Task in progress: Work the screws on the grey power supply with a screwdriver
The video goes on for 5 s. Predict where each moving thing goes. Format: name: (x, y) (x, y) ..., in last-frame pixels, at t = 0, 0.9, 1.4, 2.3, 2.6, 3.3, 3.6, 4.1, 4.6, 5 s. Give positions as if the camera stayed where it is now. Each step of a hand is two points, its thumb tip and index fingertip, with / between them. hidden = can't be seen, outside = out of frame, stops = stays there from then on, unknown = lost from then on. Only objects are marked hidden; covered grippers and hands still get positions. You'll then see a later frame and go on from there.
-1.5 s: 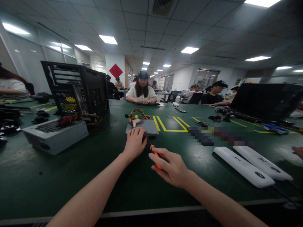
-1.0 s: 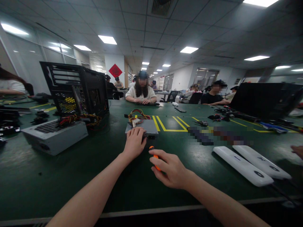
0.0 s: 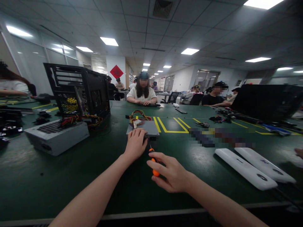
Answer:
orange and black screwdriver: (153, 158) (158, 154) (159, 153) (160, 149) (160, 151) stops
right hand: (153, 179)/(149, 165) (159, 161)/(155, 159) (159, 160)/(155, 158) (162, 156)/(159, 151) (161, 157)/(158, 152) (162, 156)/(158, 149) (161, 158)/(156, 151) (160, 159)/(156, 152) (161, 156)/(161, 147) (161, 159)/(155, 155)

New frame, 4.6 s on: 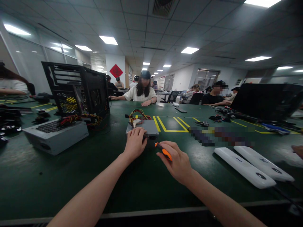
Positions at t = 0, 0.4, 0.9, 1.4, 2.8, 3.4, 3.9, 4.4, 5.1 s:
orange and black screwdriver: (161, 149) (160, 151) (161, 149) (158, 151) (152, 156) (151, 158) (152, 158) stops
right hand: (160, 155)/(160, 146) (160, 158)/(154, 154) (160, 155)/(158, 148) (159, 160)/(153, 154) (152, 170)/(147, 164) (151, 174)/(146, 165) (150, 176)/(147, 164) (150, 177)/(147, 165) (151, 179)/(150, 162)

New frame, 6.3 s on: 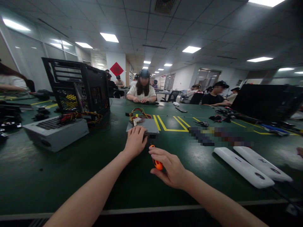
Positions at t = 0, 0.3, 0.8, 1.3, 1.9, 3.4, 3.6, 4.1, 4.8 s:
orange and black screwdriver: (155, 156) (158, 150) (159, 149) (158, 151) (159, 149) (151, 151) (153, 148) (154, 150) (154, 147)
right hand: (152, 172)/(150, 159) (158, 160)/(157, 158) (158, 156)/(157, 154) (160, 156)/(154, 153) (160, 155)/(157, 150) (153, 157)/(146, 152) (154, 157)/(152, 151) (153, 154)/(155, 149) (152, 158)/(147, 152)

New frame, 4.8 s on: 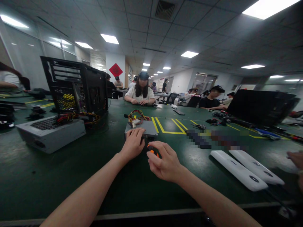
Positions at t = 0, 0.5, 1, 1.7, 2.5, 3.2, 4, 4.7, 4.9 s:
orange and black screwdriver: (152, 150) (157, 149) (155, 152) (151, 157) (154, 153) (154, 153) (152, 155) (154, 153) (155, 150)
right hand: (150, 161)/(146, 155) (159, 157)/(154, 147) (153, 160)/(151, 155) (152, 171)/(146, 157) (154, 165)/(154, 153) (155, 165)/(151, 155) (154, 167)/(147, 155) (155, 163)/(153, 156) (155, 162)/(150, 155)

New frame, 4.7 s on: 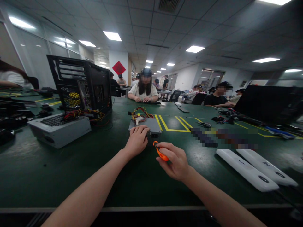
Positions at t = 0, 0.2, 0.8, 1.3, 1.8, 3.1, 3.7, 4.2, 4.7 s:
orange and black screwdriver: (159, 149) (159, 147) (158, 144) (162, 144) (160, 143) (157, 149) (159, 153) (156, 150) (161, 147)
right hand: (159, 159)/(157, 153) (159, 158)/(154, 152) (159, 149)/(156, 146) (161, 148)/(161, 143) (161, 150)/(158, 144) (156, 158)/(153, 155) (160, 162)/(154, 153) (156, 163)/(153, 155) (159, 152)/(159, 150)

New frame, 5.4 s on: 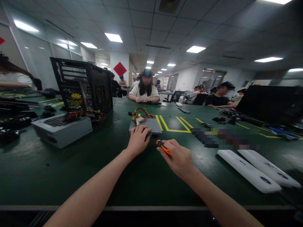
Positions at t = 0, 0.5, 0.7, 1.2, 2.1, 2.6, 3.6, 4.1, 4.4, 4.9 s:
orange and black screwdriver: (162, 146) (162, 147) (165, 143) (164, 145) (158, 150) (163, 144) (160, 147) (163, 145) (158, 150) (156, 149)
right hand: (160, 152)/(160, 148) (163, 151)/(160, 147) (163, 148)/(165, 143) (163, 150)/(163, 145) (159, 154)/(156, 147) (162, 150)/(162, 142) (161, 152)/(159, 145) (162, 150)/(162, 144) (160, 157)/(154, 153) (155, 156)/(156, 153)

